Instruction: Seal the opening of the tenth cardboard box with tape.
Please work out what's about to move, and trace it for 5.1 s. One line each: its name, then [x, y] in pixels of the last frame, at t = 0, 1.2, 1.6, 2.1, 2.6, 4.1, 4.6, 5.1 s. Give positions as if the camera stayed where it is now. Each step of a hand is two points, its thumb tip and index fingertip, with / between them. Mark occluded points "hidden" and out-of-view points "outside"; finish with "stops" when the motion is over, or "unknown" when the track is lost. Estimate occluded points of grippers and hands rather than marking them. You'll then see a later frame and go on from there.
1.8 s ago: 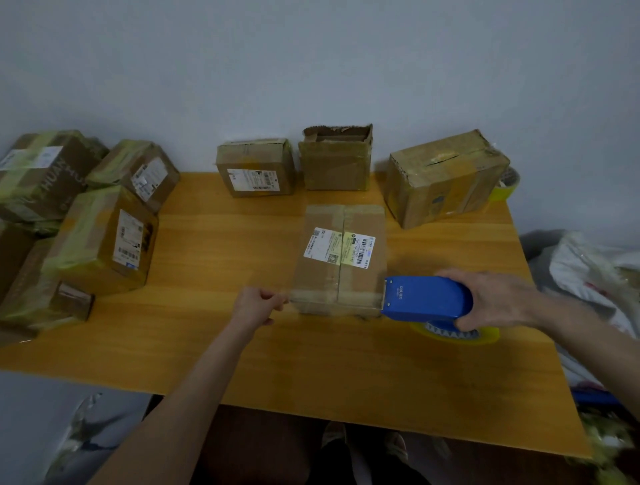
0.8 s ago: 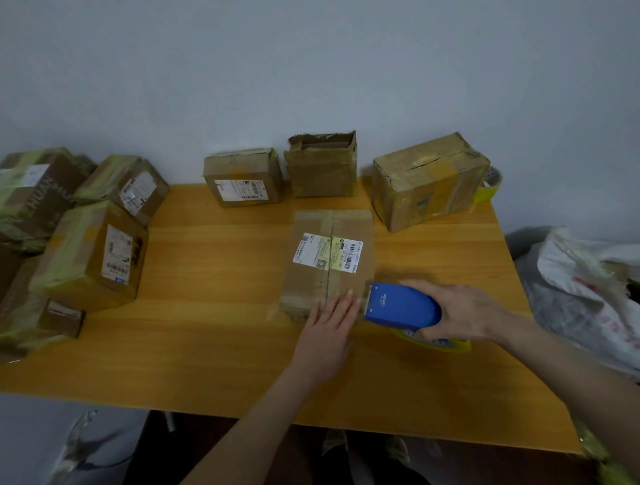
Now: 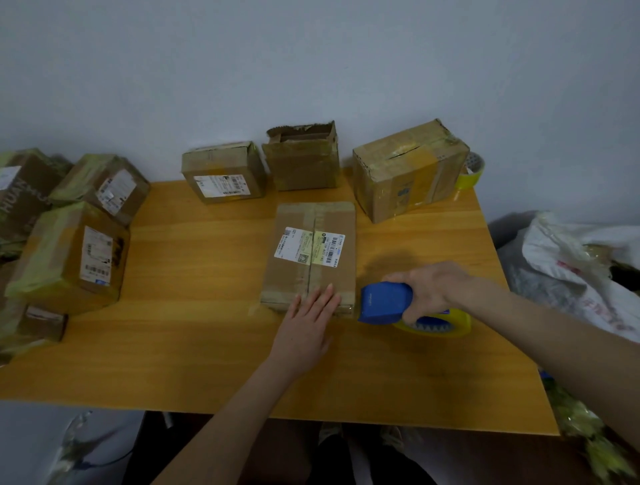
blue tape dispenser with yellow tape roll: [410, 309] [410, 274] [419, 272] stops
flat cardboard box with white and yellow top labels: [311, 257] [312, 242] [311, 242] [314, 241] [314, 238] [315, 239] [277, 225] [165, 206]
left hand: [331, 330]/[337, 287] [303, 289]/[299, 260] [278, 282]/[267, 267] [273, 285]/[267, 277] [312, 288]/[269, 246] [271, 254]/[264, 255] [245, 248]/[231, 241] [115, 227]/[101, 225]
right hand: [402, 317]/[378, 280] [402, 248]/[419, 240] [324, 276]/[353, 250] [346, 283]/[358, 254] [315, 286]/[339, 258] [329, 258]/[361, 244] [284, 250]/[314, 229] [169, 228]/[200, 205]

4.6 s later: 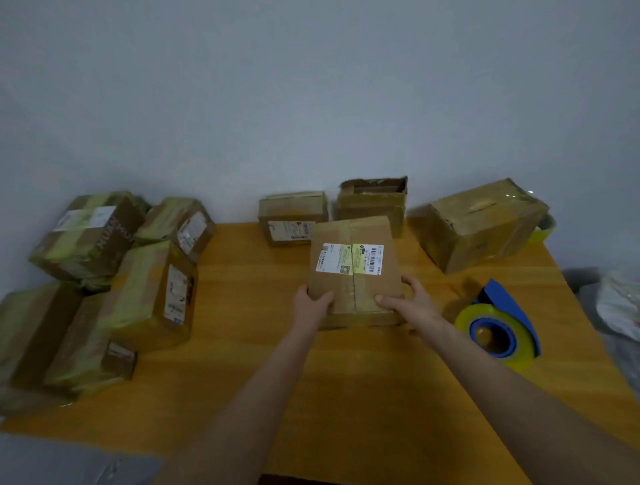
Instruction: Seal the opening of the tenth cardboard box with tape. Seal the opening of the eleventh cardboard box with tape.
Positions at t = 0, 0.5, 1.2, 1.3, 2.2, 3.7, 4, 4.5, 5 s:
blue tape dispenser with yellow tape roll: [498, 328] [498, 328] [498, 328] [498, 328] [498, 328] [498, 328] [498, 328] [476, 327] [474, 322]
flat cardboard box with white and yellow top labels: [354, 270] [253, 249] [219, 296] [219, 296] [211, 297] stops
small narrow cardboard box with white side label: [291, 216] [291, 216] [291, 216] [291, 216] [289, 212] [408, 326] stops
left hand: [332, 293]/[312, 285] [217, 268]/[198, 265] [180, 298]/[178, 274] [185, 297]/[183, 273] [273, 211]/[251, 207] [382, 325]/[360, 297] [411, 331]/[394, 294] [418, 331]/[394, 301] [391, 340]/[387, 305]
right hand: [376, 297]/[399, 276] [270, 271]/[293, 249] [220, 325]/[250, 308] [218, 320]/[250, 302] [297, 217]/[325, 204] [437, 320]/[440, 289] [435, 318]/[439, 289] [495, 329]/[525, 336] [491, 323]/[514, 317]

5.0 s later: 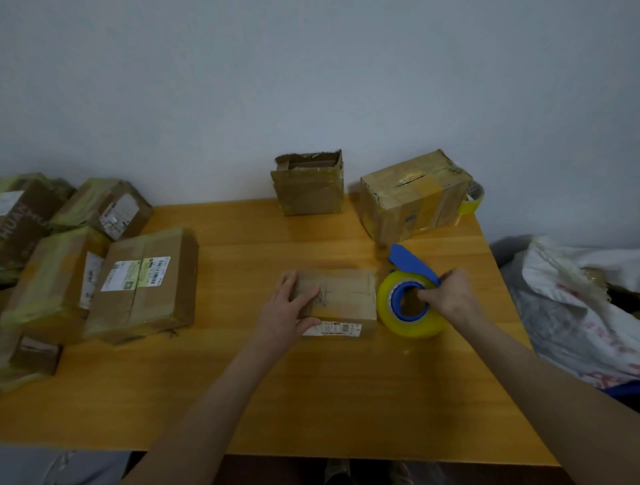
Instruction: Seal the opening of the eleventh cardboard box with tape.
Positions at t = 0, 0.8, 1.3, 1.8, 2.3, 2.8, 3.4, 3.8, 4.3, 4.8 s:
blue tape dispenser with yellow tape roll: [411, 295] [388, 249] [355, 264] [347, 267] [358, 269] [353, 274] [349, 274] [407, 272] [406, 290] [435, 298]
small narrow cardboard box with white side label: [333, 302] [329, 307] [321, 314] [321, 314] [321, 314] [321, 314] [330, 316] [327, 306] stops
left hand: [317, 318]/[315, 284] [308, 320]/[308, 289] [277, 258]/[287, 275] [279, 267]/[282, 269] [258, 276]/[261, 285] [276, 290]/[275, 293] [300, 311]/[292, 278] [294, 309]/[293, 275] [344, 319]/[331, 276] [341, 327]/[333, 277]
right hand: [415, 296]/[437, 289] [389, 264]/[382, 224] [355, 286]/[336, 247] [342, 283]/[323, 246] [348, 283]/[331, 246] [335, 282]/[324, 246] [323, 283]/[316, 235] [396, 289]/[371, 250] [400, 313]/[387, 274] [451, 319]/[425, 281]

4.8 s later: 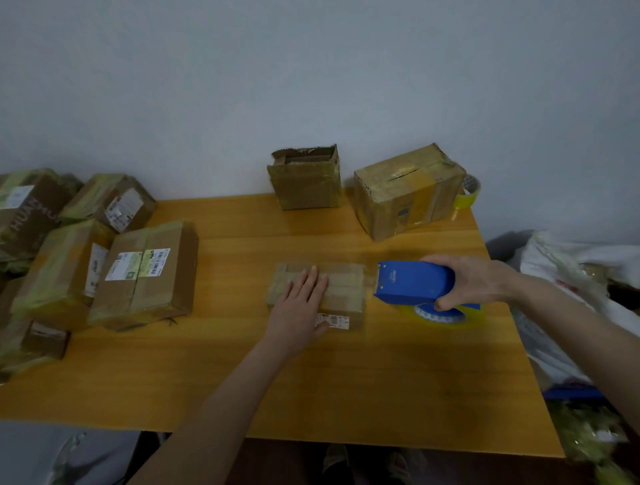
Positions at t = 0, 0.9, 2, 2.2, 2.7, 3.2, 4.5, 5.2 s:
blue tape dispenser with yellow tape roll: [426, 291] [413, 302] [405, 309] [418, 300] [414, 287] [409, 285] [434, 253] [423, 267]
small narrow cardboard box with white side label: [317, 295] [305, 291] [303, 289] [303, 290] [320, 293] [326, 290] [358, 281] [349, 280]
left hand: [330, 317]/[322, 269] [351, 308]/[341, 264] [350, 308]/[344, 268] [349, 310]/[345, 268] [370, 315]/[368, 277] [323, 279]/[308, 251] [356, 320]/[365, 273] [356, 256]/[357, 264]
right hand: [434, 310]/[411, 274] [418, 316]/[399, 266] [390, 312]/[379, 283] [403, 301]/[397, 269] [406, 277]/[412, 266] [403, 269]/[415, 265] [429, 263]/[436, 238] [431, 289]/[403, 240]

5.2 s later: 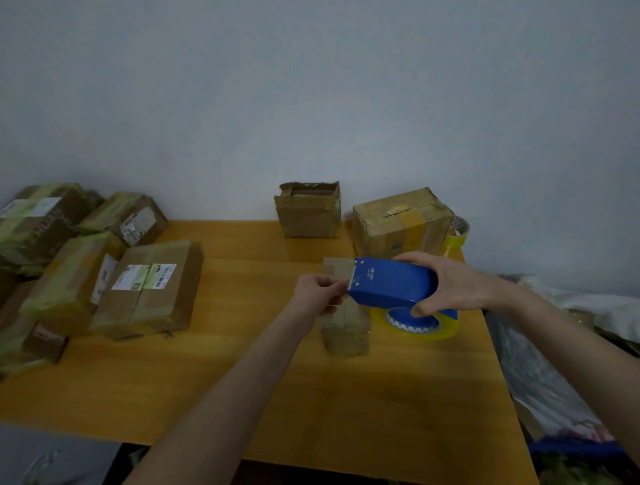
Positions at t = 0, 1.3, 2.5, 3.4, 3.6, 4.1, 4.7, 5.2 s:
blue tape dispenser with yellow tape roll: [405, 295] [391, 320] [413, 312] [409, 307] [395, 309] [384, 323] [382, 314] [382, 314]
small narrow cardboard box with white side label: [345, 310] [345, 310] [327, 289] [326, 290] stops
left hand: [347, 282]/[347, 290] [306, 319]/[304, 328] [325, 337]/[334, 297] [326, 336]/[336, 295] [331, 330]/[335, 294] [297, 306]/[289, 291] [307, 324]/[309, 308] [312, 310]/[306, 312]
right hand: [411, 315]/[389, 270] [406, 345]/[382, 305] [418, 338]/[391, 295] [393, 305]/[391, 284] [388, 302]/[395, 294] [386, 292]/[398, 286] [336, 316]/[342, 304] [324, 306]/[347, 308]

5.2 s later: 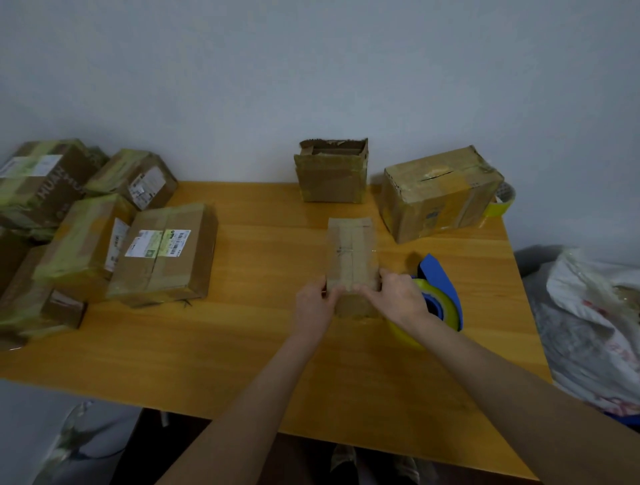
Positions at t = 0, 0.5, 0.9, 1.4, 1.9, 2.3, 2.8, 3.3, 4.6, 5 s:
blue tape dispenser with yellow tape roll: [435, 298] [435, 298] [435, 298] [435, 298] [435, 298] [430, 303] [435, 304] [446, 285] [436, 327] [429, 326]
small narrow cardboard box with white side label: [352, 266] [353, 265] [340, 260] [348, 263] [335, 272] [346, 278] [347, 282] [345, 290] stops
left hand: [340, 284]/[332, 285] [324, 297]/[328, 272] [318, 266]/[299, 245] [316, 273]/[335, 243] [350, 273]/[308, 247] [371, 303]/[322, 256] [376, 305]/[323, 260] [355, 232]/[359, 264] [297, 301]/[294, 312] [302, 312]/[299, 323]
right hand: [353, 280]/[378, 281] [363, 299]/[373, 279] [343, 320]/[346, 294] [390, 261]/[407, 234] [347, 289]/[353, 271] [424, 313]/[444, 318] [413, 302]/[443, 283] [436, 290]/[438, 249] [449, 340]/[418, 285] [441, 344]/[413, 294]

